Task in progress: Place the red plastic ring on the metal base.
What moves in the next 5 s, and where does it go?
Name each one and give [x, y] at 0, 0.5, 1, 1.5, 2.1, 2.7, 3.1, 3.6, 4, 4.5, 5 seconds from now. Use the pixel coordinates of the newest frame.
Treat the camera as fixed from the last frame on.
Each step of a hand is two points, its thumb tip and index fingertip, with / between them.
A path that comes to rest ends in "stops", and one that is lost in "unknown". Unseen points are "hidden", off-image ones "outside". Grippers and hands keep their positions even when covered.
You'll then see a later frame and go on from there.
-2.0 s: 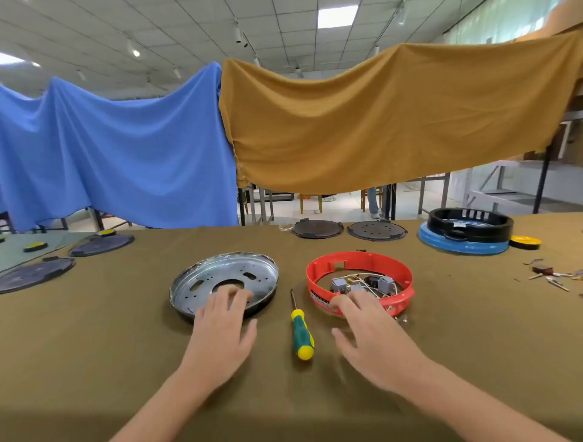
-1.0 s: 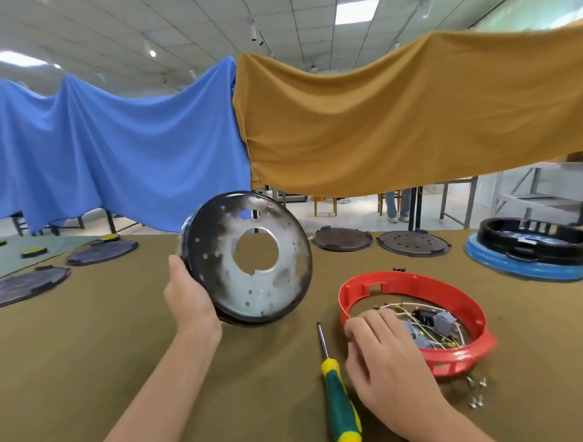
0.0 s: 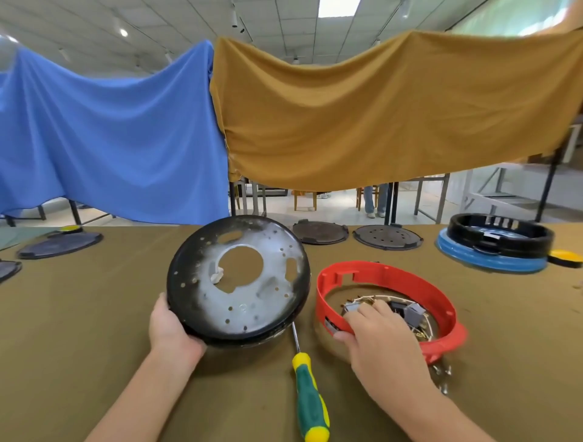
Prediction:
round metal base plate: [239, 281] [244, 287] [247, 295] [264, 302] [278, 310] stops
red plastic ring: [389, 310] [385, 277] [356, 262] [339, 252] [325, 237] [291, 256] [277, 252] [278, 253] [268, 272] [266, 279] [271, 283]
left hand: [174, 287]/[188, 277] [176, 287]/[197, 277] [200, 275]/[213, 280] [220, 286]/[217, 294] [231, 300]/[228, 291] [238, 271]/[246, 283] [224, 268]/[230, 263] [224, 265]/[221, 254] [210, 266]/[212, 285] [203, 276]/[204, 301] [209, 275]/[208, 301]
right hand: [340, 354]/[352, 344] [344, 311]/[357, 319] [331, 310]/[341, 312] [384, 271]/[369, 278] [391, 252]/[373, 258] [357, 262]/[335, 269] [324, 261]/[319, 279] [329, 262]/[328, 260] [324, 265]/[325, 254] [321, 269]/[312, 272] [331, 266]/[319, 276]

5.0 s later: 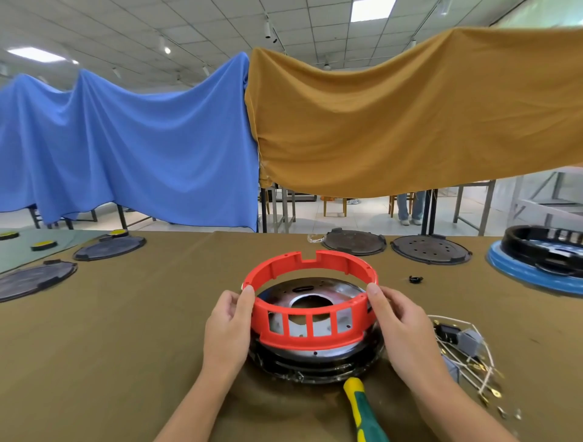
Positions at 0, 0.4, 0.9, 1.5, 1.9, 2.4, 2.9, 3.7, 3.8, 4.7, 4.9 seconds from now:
round metal base plate: [314, 329] [314, 329] [314, 329] [314, 329] [314, 329] [314, 329] [314, 329] [317, 326] [313, 314] [309, 272] [309, 272]
red plastic ring: [311, 300] [314, 302] [316, 306] [317, 297] [314, 296] [311, 285] [316, 304] [318, 307] [317, 295] [309, 269] [309, 269]
left hand: [247, 288]/[245, 315] [252, 289]/[247, 319] [259, 292]/[252, 322] [263, 289]/[262, 306] [251, 281]/[251, 313] [276, 299]/[276, 272] [310, 325]/[303, 319] [263, 294]/[266, 289] [264, 291]/[265, 277] [255, 304]/[255, 255] [256, 306]/[255, 256]
right hand: [376, 286]/[361, 295] [377, 285]/[359, 297] [380, 285]/[363, 297] [379, 285]/[369, 287] [371, 284]/[362, 283] [350, 305]/[356, 275] [366, 289]/[367, 275] [376, 299]/[359, 298] [376, 299]/[360, 287] [377, 292]/[383, 251] [378, 292]/[385, 251]

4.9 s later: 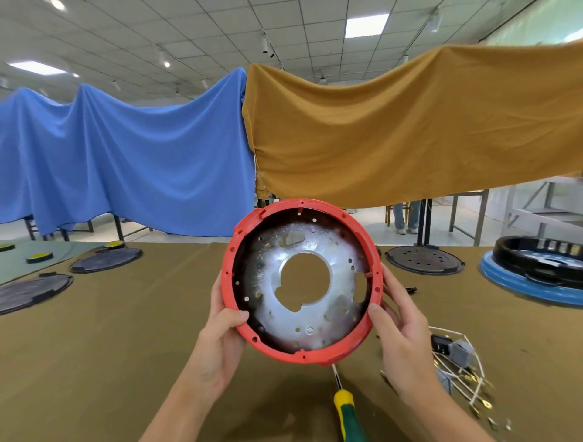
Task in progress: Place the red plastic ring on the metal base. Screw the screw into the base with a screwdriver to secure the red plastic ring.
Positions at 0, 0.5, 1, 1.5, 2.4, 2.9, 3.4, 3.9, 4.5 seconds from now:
round metal base plate: [302, 284] [303, 285] [307, 283] [305, 285] [304, 284] [305, 283] [302, 282] [234, 258] [304, 307]
red plastic ring: [302, 282] [302, 282] [308, 281] [306, 286] [303, 285] [305, 284] [302, 284] [258, 274] [311, 349]
green and yellow screwdriver: [347, 411] [347, 411] [347, 411] [347, 411] [347, 411] [347, 411] [347, 411] [347, 411] [406, 354]
left hand: [250, 318]/[250, 269] [251, 315]/[247, 267] [261, 320]/[246, 262] [250, 304]/[241, 263] [240, 293]/[236, 269] [242, 298]/[236, 266] [239, 297]/[229, 267] [247, 296]/[199, 245] [301, 380]/[336, 318]
right hand: [370, 304]/[376, 263] [375, 297]/[379, 262] [385, 293]/[381, 266] [384, 298]/[382, 271] [381, 298]/[380, 271] [384, 294]/[382, 270] [385, 290]/[382, 268] [330, 326]/[346, 331] [390, 296]/[385, 299]

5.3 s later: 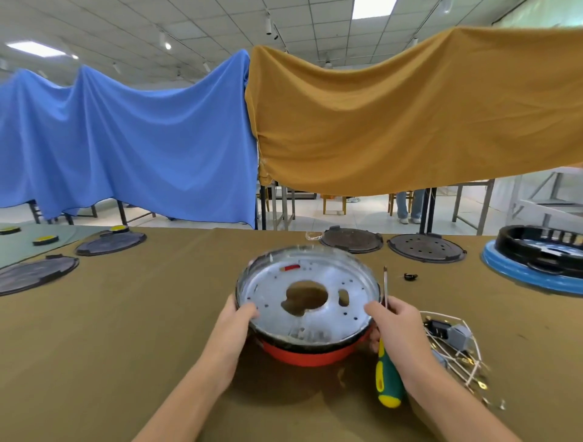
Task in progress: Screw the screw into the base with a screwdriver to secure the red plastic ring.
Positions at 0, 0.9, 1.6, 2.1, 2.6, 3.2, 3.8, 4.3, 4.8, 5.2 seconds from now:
round metal base plate: [308, 297] [309, 262] [309, 265] [307, 286] [303, 303] stops
red plastic ring: [308, 335] [307, 266] [307, 269] [305, 318] [305, 345] stops
green and yellow screwdriver: [387, 351] [388, 329] [388, 334] [385, 349] [387, 355] [478, 374] outside outside outside outside
small silver screw: hidden hidden hidden hidden hidden hidden [489, 430] [439, 399] [354, 383] [338, 355]
left hand: [257, 317]/[262, 291] [265, 302]/[251, 263] [265, 307]/[251, 266] [263, 322]/[259, 282] [253, 325]/[257, 303] [246, 302]/[227, 302] [312, 397]/[300, 352] [316, 398]/[312, 367] [350, 406]/[357, 388] [331, 363]/[343, 359]
right hand: [367, 311]/[363, 311] [376, 287]/[369, 272] [374, 293]/[368, 273] [373, 311]/[361, 303] [370, 322]/[368, 323] [424, 326]/[429, 331] [499, 430]/[504, 428] [443, 397]/[446, 393] [351, 381]/[351, 399] [338, 350]/[341, 379]

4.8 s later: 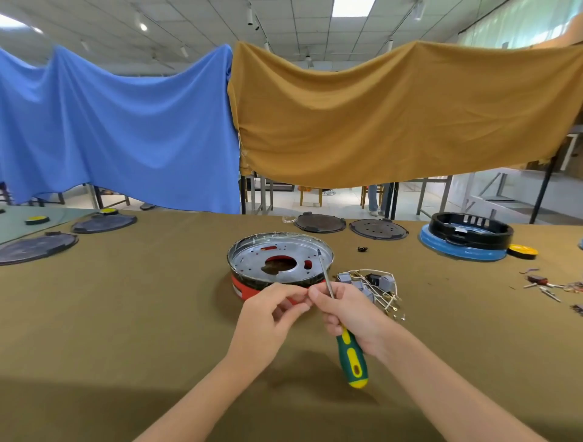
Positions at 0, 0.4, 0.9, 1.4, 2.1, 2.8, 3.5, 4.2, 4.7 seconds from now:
green and yellow screwdriver: [344, 333] [332, 318] [352, 272] [350, 275] [358, 275] [339, 242] [323, 203] [298, 211] [296, 221]
small silver screw: [308, 292] [299, 277] [286, 251] [287, 255] [286, 284] [285, 265] [303, 258] [296, 269] [296, 284]
left hand: [305, 304]/[309, 293] [295, 283]/[302, 278] [280, 255]/[287, 253] [279, 259]/[286, 255] [285, 282]/[282, 288] [285, 268]/[283, 273] [307, 261]/[301, 264] [298, 271]/[295, 269] [295, 284]/[293, 282]
right hand: [306, 291]/[306, 301] [299, 274]/[301, 290] [328, 268]/[334, 275] [322, 270]/[330, 277] [335, 280]/[323, 279] [316, 253]/[348, 224] [323, 180]/[332, 158] [294, 180]/[291, 170] [292, 191]/[289, 183]

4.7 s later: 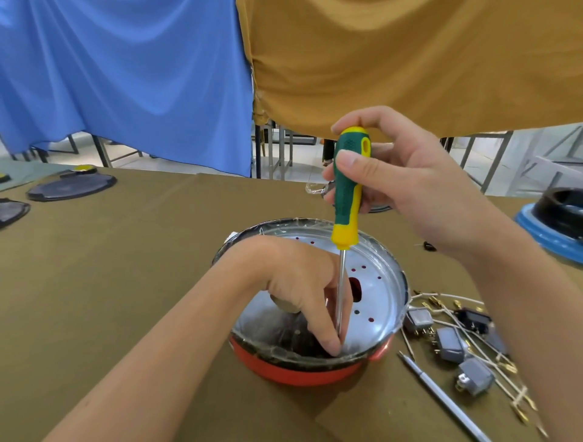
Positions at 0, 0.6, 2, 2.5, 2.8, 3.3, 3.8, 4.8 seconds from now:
green and yellow screwdriver: [346, 224] [354, 221] [416, 185] [414, 186] [415, 187] [415, 188] [413, 188] [408, 201]
small silver screw: [338, 346] [337, 344] [381, 271] [380, 274] [381, 274] [386, 278] [387, 279] [388, 291]
left hand: [336, 350]/[331, 337] [335, 337]/[331, 328] [385, 272]/[377, 272] [385, 276]/[381, 276] [383, 274]/[383, 275] [386, 277]/[388, 279] [386, 277]/[388, 280] [416, 297]/[363, 306]
right hand: [343, 157]/[335, 138] [353, 150]/[349, 126] [415, 133]/[422, 108] [414, 132]/[423, 108] [415, 132]/[426, 110] [410, 133]/[422, 106] [411, 133]/[420, 104] [402, 149]/[404, 122]

